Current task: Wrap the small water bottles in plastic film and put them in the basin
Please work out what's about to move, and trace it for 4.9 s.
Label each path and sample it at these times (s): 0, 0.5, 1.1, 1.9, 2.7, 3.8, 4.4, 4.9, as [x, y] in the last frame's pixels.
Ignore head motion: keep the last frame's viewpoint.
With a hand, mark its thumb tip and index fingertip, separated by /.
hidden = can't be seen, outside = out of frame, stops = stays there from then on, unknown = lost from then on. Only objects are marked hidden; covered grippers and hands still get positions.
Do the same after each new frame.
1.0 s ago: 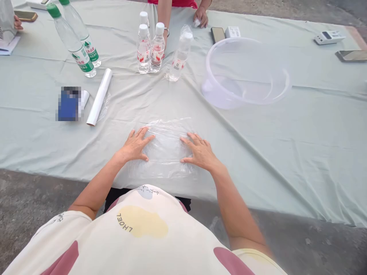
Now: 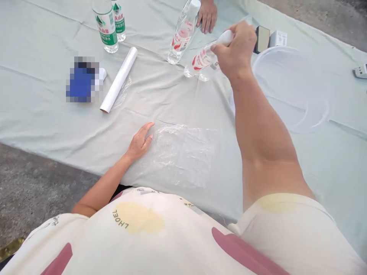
small red-label water bottle: [191, 95] [172, 155] [161, 150] [166, 151] [164, 150] [163, 152] [188, 154] [205, 162]
clear plastic film sheet: [181, 155] [181, 155] [180, 159] [191, 159] [188, 163] [179, 163] [196, 158] [205, 162]
left hand: [152, 135]/[155, 124] [144, 144]/[146, 139] [148, 138]/[145, 147] [172, 124]/[168, 120] [166, 111]/[164, 108] [151, 175]/[152, 179] [197, 203]/[206, 193] [213, 237]/[210, 233]

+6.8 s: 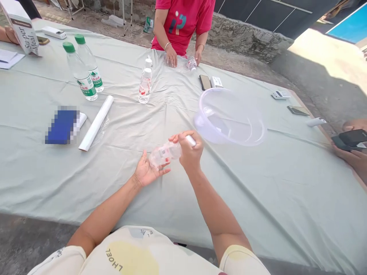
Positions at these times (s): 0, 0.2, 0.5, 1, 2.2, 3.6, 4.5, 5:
small red-label water bottle: [171, 151] [183, 114] [181, 99] stops
clear plastic film sheet: [170, 152] [182, 116] [180, 100] [183, 99] stops
clear plastic film sheet: hidden hidden hidden [204, 123] [156, 179] [167, 186] [163, 188] [161, 187]
left hand: [148, 149]/[160, 151] [160, 157]/[167, 156] [162, 160]/[167, 160] [164, 161]/[169, 161] [139, 164]/[131, 164] [141, 167]/[135, 167] [135, 181]/[133, 177] [143, 158]/[142, 160]
right hand: [178, 133]/[180, 140] [189, 96]/[189, 103] [181, 81]/[184, 86] [199, 112]/[203, 113] [183, 195]/[177, 189] [199, 193]/[195, 190] [186, 168]/[181, 164] [187, 174]/[184, 171]

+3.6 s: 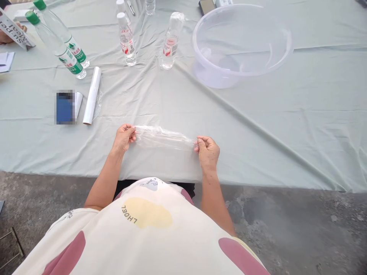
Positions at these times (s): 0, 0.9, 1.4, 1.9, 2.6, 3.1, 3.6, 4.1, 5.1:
small red-label water bottle: [150, 5] [150, 5] [150, 5] [150, 5] [150, 5] [150, 5] [141, 57] [123, 128] [134, 132]
clear plastic film sheet: [165, 138] [161, 141] [159, 140] [155, 139] [160, 130] [152, 131] [152, 131] [152, 131] [155, 135]
left hand: [137, 127]/[133, 129] [135, 139]/[135, 139] [139, 120]/[139, 123] [136, 121]/[132, 122] [126, 114]/[127, 114] [149, 133]/[147, 123] [134, 121]/[133, 110] [128, 121]/[125, 106] [132, 153]/[134, 156]
right hand: [199, 139]/[196, 139] [183, 119]/[179, 118] [185, 125]/[182, 123] [178, 125]/[177, 125] [195, 118]/[193, 113] [148, 61]/[154, 48] [146, 58]/[150, 62] [130, 121]/[142, 124] [131, 125]/[143, 121]

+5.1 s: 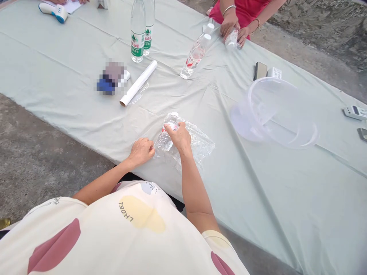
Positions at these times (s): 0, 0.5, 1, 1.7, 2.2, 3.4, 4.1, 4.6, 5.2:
small red-label water bottle: [167, 132] [166, 132] [166, 133] [187, 138] [191, 137] [213, 161] [224, 156] [214, 142] [204, 129]
clear plastic film sheet: [183, 145] [182, 146] [177, 148] [194, 148] [193, 149] [210, 160] [221, 155] [212, 142] [201, 130]
left hand: [151, 149]/[151, 152] [156, 148]/[155, 151] [155, 147]/[154, 150] [189, 169]/[191, 164] [181, 157]/[183, 161] [206, 196]/[202, 198] [205, 154]/[204, 156] [191, 133]/[182, 134] [183, 118]/[177, 121]
right hand: [165, 124]/[174, 126] [174, 111]/[168, 109] [158, 108]/[159, 108] [202, 127]/[195, 126] [209, 132]/[207, 133] [216, 158]/[221, 158] [225, 160]/[239, 156] [212, 154]/[228, 149] [234, 134]/[226, 126]

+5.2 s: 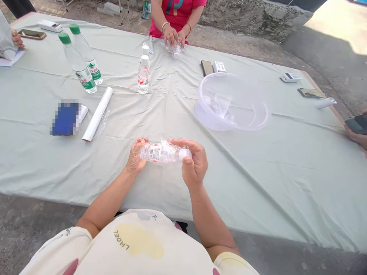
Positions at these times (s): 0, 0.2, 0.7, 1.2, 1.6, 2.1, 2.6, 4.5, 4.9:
small red-label water bottle: [165, 153] [164, 153] [157, 146] [158, 148] [156, 146] [154, 144] [157, 148] [177, 87] [177, 87]
clear plastic film sheet: [165, 152] [162, 151] [153, 146] [154, 148] [153, 146] [152, 145] [154, 149] [177, 87] [177, 87]
clear plastic film sheet: [220, 106] [220, 106] [220, 106] [220, 106] [220, 106] [220, 106] [220, 106] [220, 106] [204, 120]
left hand: [146, 142]/[143, 146] [146, 142]/[154, 147] [136, 143]/[139, 147] [137, 144]/[140, 149] [136, 144]/[137, 149] [136, 145]/[136, 151] [137, 145]/[138, 150] [146, 146]/[150, 146] [148, 147]/[151, 146]
right hand: [186, 156]/[180, 146] [174, 145]/[174, 142] [189, 126]/[179, 127] [162, 135]/[168, 142] [202, 122]/[200, 132] [172, 147]/[174, 149] [177, 140]/[181, 134] [215, 70]/[212, 78] unknown

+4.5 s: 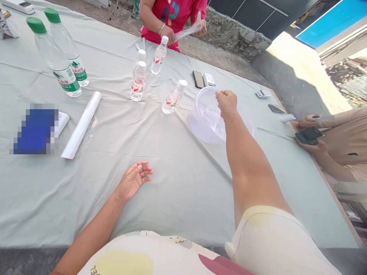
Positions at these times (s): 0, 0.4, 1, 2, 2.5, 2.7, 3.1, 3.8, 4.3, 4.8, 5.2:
small red-label water bottle: [159, 56] [159, 56] [159, 56] [159, 56] [159, 56] [159, 56] [159, 56] [160, 103] [123, 193] [117, 196] [121, 195]
clear plastic film sheet: [211, 116] [200, 133] [173, 176] [149, 188] [147, 185] [155, 181] [149, 183] stops
left hand: [142, 165]/[146, 163] [144, 167]/[147, 164] [165, 183]/[163, 176] [127, 188]/[137, 176] [139, 188]/[134, 166] [141, 185]/[134, 165] [142, 186]/[135, 164] [126, 177]/[120, 159] [99, 178]/[100, 159] [109, 202]/[104, 203] [104, 185]/[104, 176]

